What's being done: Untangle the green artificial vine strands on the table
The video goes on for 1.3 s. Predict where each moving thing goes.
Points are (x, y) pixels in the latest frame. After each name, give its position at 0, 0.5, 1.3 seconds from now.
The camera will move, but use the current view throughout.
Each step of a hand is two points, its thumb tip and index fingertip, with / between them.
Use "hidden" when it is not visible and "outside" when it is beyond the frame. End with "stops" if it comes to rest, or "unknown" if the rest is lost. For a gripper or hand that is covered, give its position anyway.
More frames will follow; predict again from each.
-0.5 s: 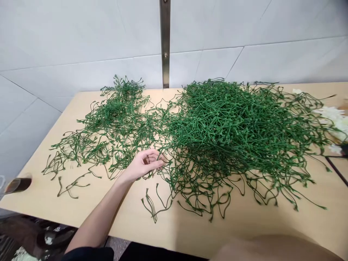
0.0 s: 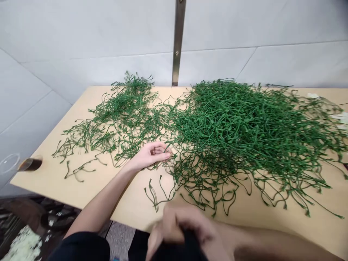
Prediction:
right hand: outside/(182, 247) (173, 231)/(179, 242) unknown

